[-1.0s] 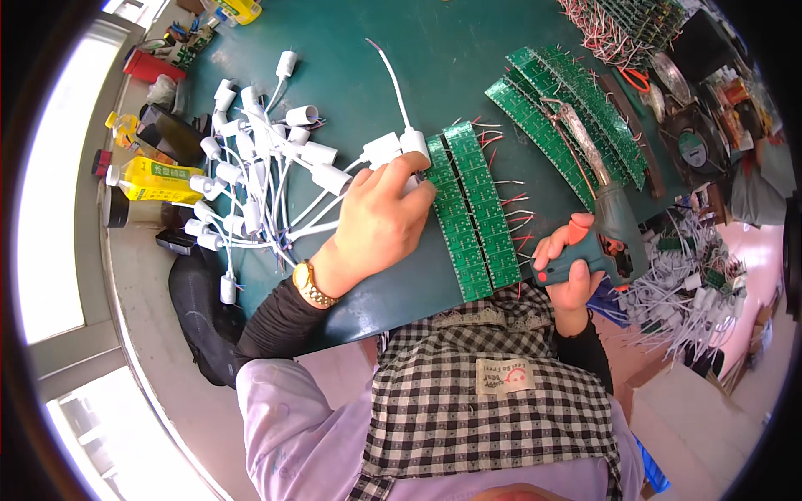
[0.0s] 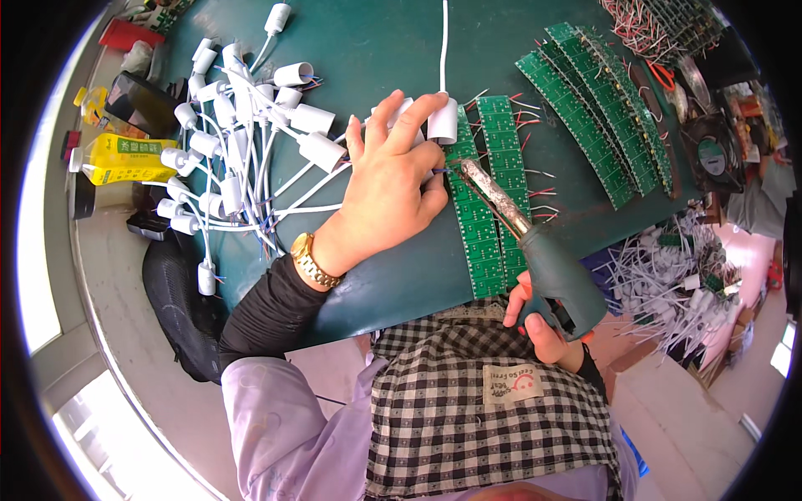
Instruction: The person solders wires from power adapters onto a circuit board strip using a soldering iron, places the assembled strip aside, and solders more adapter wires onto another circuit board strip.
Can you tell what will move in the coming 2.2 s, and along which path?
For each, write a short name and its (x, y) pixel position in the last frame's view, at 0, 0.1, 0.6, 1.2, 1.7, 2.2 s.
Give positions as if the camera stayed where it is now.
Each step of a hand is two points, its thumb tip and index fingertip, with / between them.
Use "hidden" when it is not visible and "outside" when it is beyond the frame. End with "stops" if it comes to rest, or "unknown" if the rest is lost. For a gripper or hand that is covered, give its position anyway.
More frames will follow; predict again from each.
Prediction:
dark green soldering gun: (546, 261) (546, 261) (561, 268) (594, 268) (586, 260) (578, 261)
right hand: (522, 325)/(517, 274) (523, 323)/(518, 277) (528, 329)/(523, 287) (556, 325)/(559, 266) (554, 320)/(552, 266) (549, 324)/(547, 268)

